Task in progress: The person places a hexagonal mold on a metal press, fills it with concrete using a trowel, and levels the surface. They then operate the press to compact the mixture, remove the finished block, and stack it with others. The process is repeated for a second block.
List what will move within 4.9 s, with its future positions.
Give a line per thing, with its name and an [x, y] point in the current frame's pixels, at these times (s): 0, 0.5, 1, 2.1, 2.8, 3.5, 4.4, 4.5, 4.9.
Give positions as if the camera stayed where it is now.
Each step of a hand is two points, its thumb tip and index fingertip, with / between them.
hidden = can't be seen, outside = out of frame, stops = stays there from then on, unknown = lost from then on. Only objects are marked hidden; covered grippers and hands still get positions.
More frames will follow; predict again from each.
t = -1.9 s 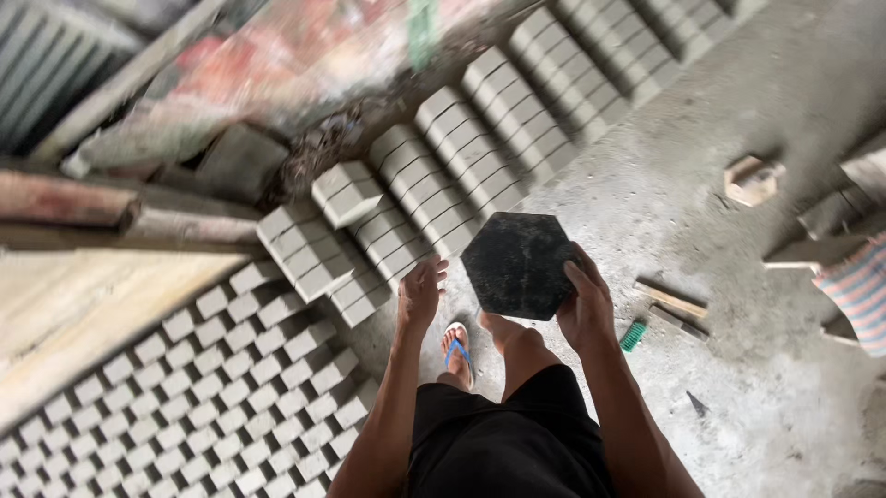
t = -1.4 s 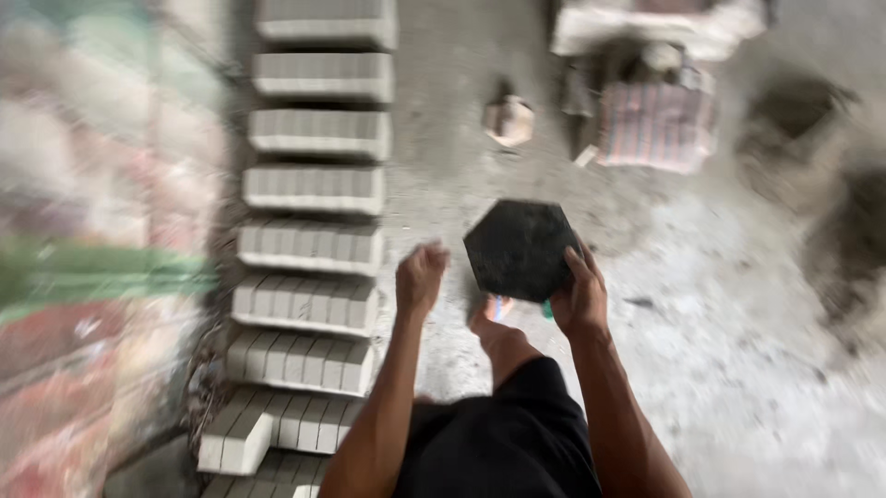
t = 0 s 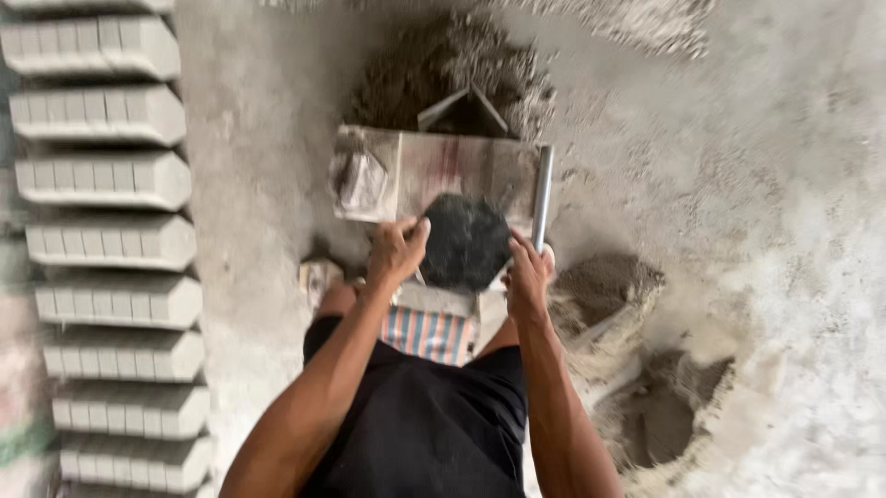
black hexagonal plate: [464, 242] [447, 191] [439, 186] [437, 182] [437, 182] [437, 182] hidden hidden hidden
steel hexagonal mold with handles: hidden [442, 258] [442, 258] [442, 258] [433, 234] [440, 184] [436, 195] stops
metal scraper blade: [443, 108] [443, 108] [443, 108] [443, 108] [443, 108] [443, 108] [404, 73] [363, 79] [364, 104]
metal scraper blade: [489, 109] [489, 109] [489, 109] [489, 109] [489, 109] [489, 109] [493, 86] [512, 97] [481, 110]
left hand: [427, 222]/[414, 223] [434, 170]/[415, 167] [434, 194]/[420, 179] [399, 239]/[387, 243] [368, 222]/[363, 207] [372, 165]/[369, 153] [389, 92]/[387, 90] [361, 82]/[356, 84] [373, 110]/[364, 123]
right hand: [513, 246]/[515, 235] [474, 178]/[477, 169] [470, 195]/[472, 188] [492, 252]/[500, 251] [490, 221]/[484, 224] [494, 164]/[494, 165] [498, 72]/[482, 81] [513, 87]/[514, 88] [472, 107]/[476, 117]

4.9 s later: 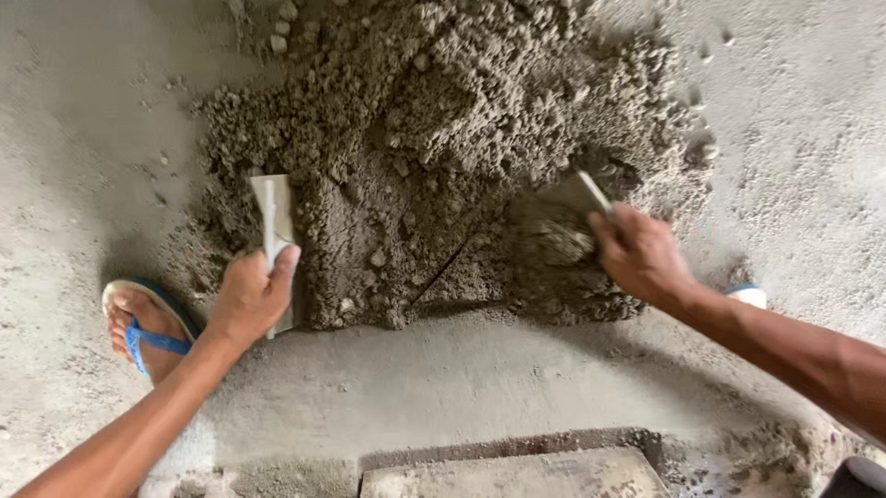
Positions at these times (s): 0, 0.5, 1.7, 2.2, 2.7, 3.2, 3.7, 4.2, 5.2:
metal scraper blade: [275, 246] [358, 261] outside outside outside outside outside outside [293, 143]
metal scraper blade: [588, 214] [520, 219] outside outside outside outside hidden hidden [645, 162]
left hand: [303, 261]/[283, 297] [370, 274]/[362, 307] outside outside outside outside outside outside [267, 176]/[248, 154]
right hand: [587, 228]/[597, 252] [517, 231]/[504, 248] outside outside outside outside unknown

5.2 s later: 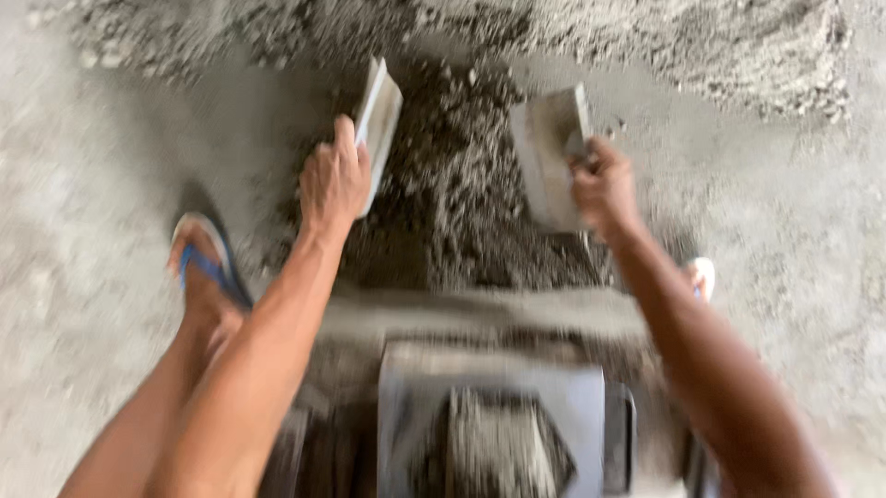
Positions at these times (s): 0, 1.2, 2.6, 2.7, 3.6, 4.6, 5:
metal scraper blade: [374, 136] [427, 396] [454, 483] [458, 487] [415, 469] [452, 492] outside
metal scraper blade: [552, 158] [609, 362] [562, 468] [589, 466] [512, 457] [574, 458] outside
left hand: [359, 150]/[351, 138] [406, 436]/[403, 396] outside/[418, 487] outside outside/[387, 450] outside outside
right hand: [568, 158]/[570, 148] [648, 437]/[630, 407] outside outside/[603, 491] outside/[579, 493] outside outside

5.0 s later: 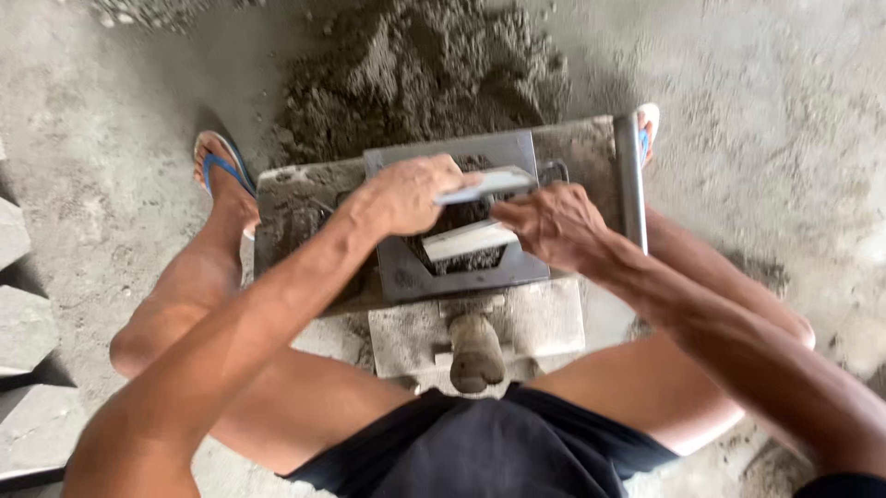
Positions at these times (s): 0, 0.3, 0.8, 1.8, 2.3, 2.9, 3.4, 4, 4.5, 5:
metal scraper blade: [482, 185] [372, 89] [430, 38] [417, 112] stops
metal scraper blade: [471, 239] [629, 196] [479, 35] [491, 101] stops
wooden hexagonal tamper: hidden hidden hidden [225, 461] [258, 434] [250, 283] [496, 201] [494, 210] [456, 250] [453, 235]
steel pipe: [631, 194] [631, 194] [631, 194] [631, 194] [631, 194] [631, 194] [634, 207] [676, 194] [494, 316] [489, 308]
left hand: [438, 200]/[465, 188] [353, 136]/[370, 95] [411, 70]/[414, 68] [146, 325]/[143, 326] [291, 418]/[260, 408] [330, 246]/[290, 195] [539, 217]/[500, 175] [530, 232]/[506, 180] [427, 245]/[414, 198] [425, 243]/[409, 212]
right hand: [527, 235]/[515, 234] [624, 212]/[630, 232] [497, 58]/[502, 48] [160, 276]/[165, 280] [211, 401]/[222, 401] [430, 198]/[426, 178] [618, 184]/[644, 174] [691, 137]/[675, 154] [481, 270]/[477, 296] [472, 263]/[469, 292]

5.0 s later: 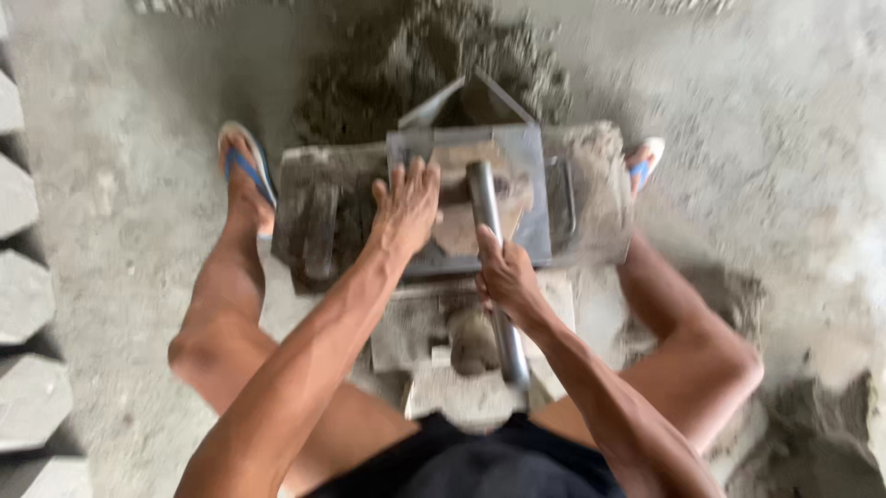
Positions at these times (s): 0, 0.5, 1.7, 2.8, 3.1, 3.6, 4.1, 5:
wooden hexagonal tamper: [471, 195] [473, 198] [495, 190] [487, 185] [484, 173] [16, 375] [225, 447] hidden
steel pipe: [497, 271] [502, 266] [509, 246] [557, 223] stops
left hand: [438, 212]/[426, 180] [440, 211]/[427, 180] [440, 211]/[432, 177] [498, 207]/[480, 165] [491, 200]/[476, 160] [151, 314]/[78, 296] [274, 419]/[238, 416] [442, 181]/[419, 144]
right hand: [487, 221]/[481, 251] [494, 215]/[483, 249] [512, 213]/[503, 248] [595, 224]/[591, 227] [557, 190]/[547, 159] [151, 306]/[99, 270] [254, 421]/[250, 409] [458, 172]/[474, 132]

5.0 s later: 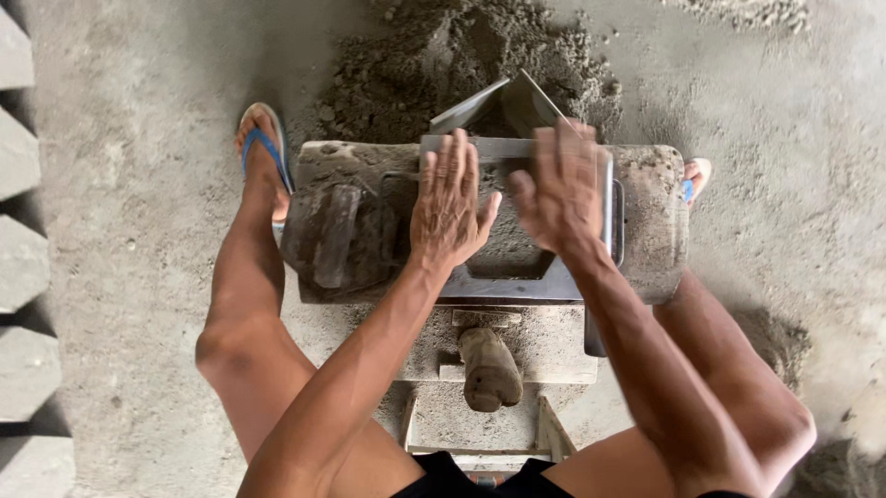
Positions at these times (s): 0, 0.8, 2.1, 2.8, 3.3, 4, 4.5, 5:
wide metal trowel blade: hidden [831, 427] outside [627, 239] [507, 148] [500, 207] [555, 141] [526, 217]
left hand: [493, 193]/[471, 147] outside outside [494, 201]/[495, 162] [388, 208]/[393, 163] [389, 202]/[396, 157] [445, 198]/[446, 157] [421, 204]/[426, 162]
right hand: [514, 184]/[537, 141] [813, 441]/[811, 454] outside [617, 268]/[644, 246] [551, 120]/[535, 121] [506, 219]/[518, 175] [594, 152]/[596, 134] [542, 231]/[568, 209]

